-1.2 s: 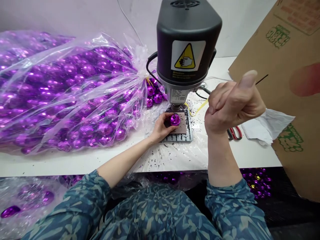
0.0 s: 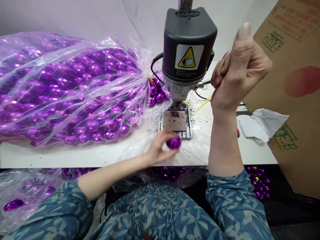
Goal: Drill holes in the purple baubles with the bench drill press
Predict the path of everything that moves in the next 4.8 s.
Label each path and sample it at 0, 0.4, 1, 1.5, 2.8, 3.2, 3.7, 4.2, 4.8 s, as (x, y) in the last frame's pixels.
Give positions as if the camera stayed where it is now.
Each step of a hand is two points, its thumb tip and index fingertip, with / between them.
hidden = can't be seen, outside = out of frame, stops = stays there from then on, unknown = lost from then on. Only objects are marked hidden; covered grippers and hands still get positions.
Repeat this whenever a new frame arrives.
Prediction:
drill press feed lever: (208, 83) (207, 82) (210, 80) (208, 82) (211, 84) (212, 84) (210, 84) (206, 89) (205, 94)
shiny purple bauble: hidden hidden (154, 91) (160, 114) (172, 114) (175, 117) stops
left hand: (178, 150)/(179, 139) (164, 184)/(173, 187) (157, 104)/(158, 100) (160, 107)/(159, 105) (174, 119)/(170, 109) (179, 124)/(174, 113) stops
right hand: (264, 20)/(225, 70) (252, 27)/(221, 76) (258, 27)/(221, 81) (254, 30)/(221, 80) (258, 38)/(220, 82) (276, 45)/(225, 84) (256, 45)/(221, 89) (239, 78)/(219, 109) (219, 102)/(209, 118)

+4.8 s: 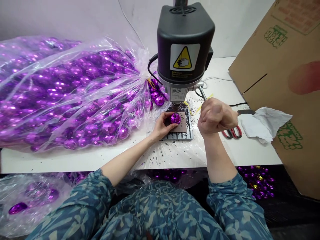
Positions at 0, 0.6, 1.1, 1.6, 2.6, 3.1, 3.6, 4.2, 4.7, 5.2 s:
drill press feed lever: (203, 95) (206, 85) (206, 84) (208, 83) (210, 87) (206, 89) (204, 92) (207, 87) (206, 83) (208, 84)
shiny purple bauble: (175, 119) (172, 173) hidden hidden hidden hidden hidden hidden hidden hidden
shiny purple bauble: (159, 101) (159, 101) (159, 101) (158, 100) (175, 118) (175, 119) (176, 119) (174, 119) hidden hidden
left hand: (179, 124)/(173, 114) (172, 175)/(175, 168) (161, 138)/(168, 141) (160, 102)/(160, 96) (177, 124)/(172, 113) (178, 125)/(173, 114) (178, 125)/(173, 114) (177, 124)/(171, 115) (164, 180)/(173, 176) (150, 107)/(155, 103)
right hand: (218, 104)/(209, 120) (243, 31)/(220, 82) (261, 30)/(220, 80) (264, 30)/(222, 83) (267, 40)/(223, 85) (250, 64)/(219, 102) (227, 94)/(212, 116) (269, 49)/(219, 93) (254, 29)/(220, 82) (255, 32)/(220, 85)

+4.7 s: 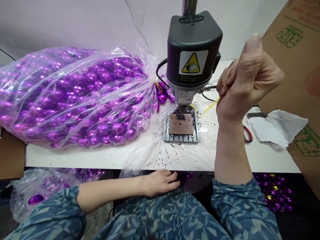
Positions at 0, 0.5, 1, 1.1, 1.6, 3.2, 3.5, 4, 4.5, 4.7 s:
drill press feed lever: (214, 87) (215, 87) (217, 88) (217, 88) (219, 89) (216, 91) (218, 87) (217, 86) (219, 86) (220, 86)
shiny purple bauble: hidden (156, 99) (172, 116) (174, 118) (180, 121) (181, 121) (177, 135) hidden hidden hidden
shiny purple bauble: (162, 98) (162, 98) (162, 98) (162, 98) (162, 98) (162, 98) (162, 98) (162, 98) (165, 105) (167, 108)
left hand: (169, 182)/(179, 179) (157, 109)/(162, 105) (173, 117)/(173, 109) (177, 121)/(174, 111) (181, 127)/(180, 116) (185, 126)/(178, 117) (183, 144)/(178, 134) (169, 161)/(175, 165) unknown
right hand: (261, 37)/(228, 85) (262, 40)/(228, 88) (261, 44)/(229, 90) (259, 47)/(229, 90) (260, 51)/(229, 92) (242, 76)/(222, 107) (257, 31)/(230, 77) (261, 27)/(230, 78) (264, 30)/(229, 81) (263, 33)/(228, 84)

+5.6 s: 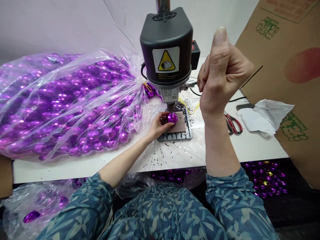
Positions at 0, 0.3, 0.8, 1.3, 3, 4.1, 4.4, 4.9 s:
drill press feed lever: (195, 83) (194, 84) (193, 88) (194, 93) (193, 78) (193, 83) stops
shiny purple bauble: hidden hidden hidden hidden hidden (165, 116) (168, 117) (173, 119)
right hand: (220, 33)/(207, 81) (216, 39)/(204, 88) (214, 79)/(206, 107) (204, 103)/(201, 118) (221, 18)/(205, 76) (222, 26)/(205, 79) (221, 29)/(205, 81) (220, 32)/(205, 83)

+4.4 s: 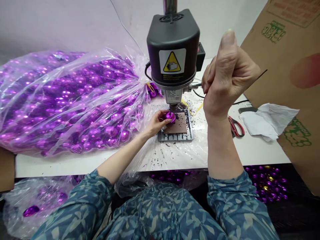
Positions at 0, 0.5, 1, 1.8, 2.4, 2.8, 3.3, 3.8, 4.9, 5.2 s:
shiny purple bauble: (170, 117) (175, 120) (175, 120) (175, 120) (167, 178) hidden hidden hidden hidden hidden
shiny purple bauble: hidden hidden hidden hidden hidden hidden (150, 98) (157, 106) (170, 116) (173, 119)
left hand: (173, 120)/(170, 112) (178, 125)/(174, 115) (179, 125)/(175, 115) (179, 124)/(174, 114) (169, 193)/(177, 181) (153, 104)/(156, 98) (151, 105)/(152, 95) (156, 97)/(160, 100) (172, 120)/(166, 113) (175, 124)/(171, 114)
right hand: (230, 33)/(210, 84) (229, 36)/(210, 85) (223, 72)/(210, 105) (228, 43)/(209, 90) unknown

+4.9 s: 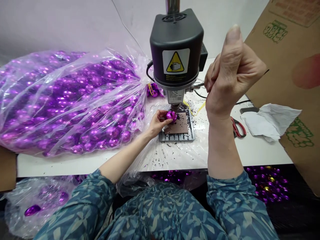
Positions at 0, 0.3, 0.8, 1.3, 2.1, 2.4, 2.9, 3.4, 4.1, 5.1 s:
drill press feed lever: (202, 85) (202, 85) (202, 85) (201, 90) (201, 92) (200, 86) (198, 86) (200, 84) stops
large clear bag of purple baubles: (74, 103) (74, 103) (74, 103) (74, 103) (74, 103) (74, 103) (74, 103) (61, 103) (63, 99) (49, 102)
shiny purple bauble: (171, 116) (175, 119) (176, 120) (176, 120) (177, 120) (173, 131) hidden hidden hidden hidden
left hand: (173, 120)/(167, 114) (176, 124)/(172, 114) (179, 125)/(173, 116) (179, 126)/(173, 116) (179, 125)/(173, 116) (177, 139)/(172, 130) (162, 160)/(169, 159) (136, 133)/(126, 118) (131, 122)/(134, 109) (155, 110)/(160, 104)
right hand: (249, 25)/(215, 80) (244, 27)/(214, 81) (244, 34)/(214, 87) (228, 79)/(212, 108) (220, 89)/(207, 112) (230, 33)/(211, 72) (232, 33)/(212, 75) (236, 35)/(211, 82) (240, 31)/(214, 84) (237, 42)/(210, 85)

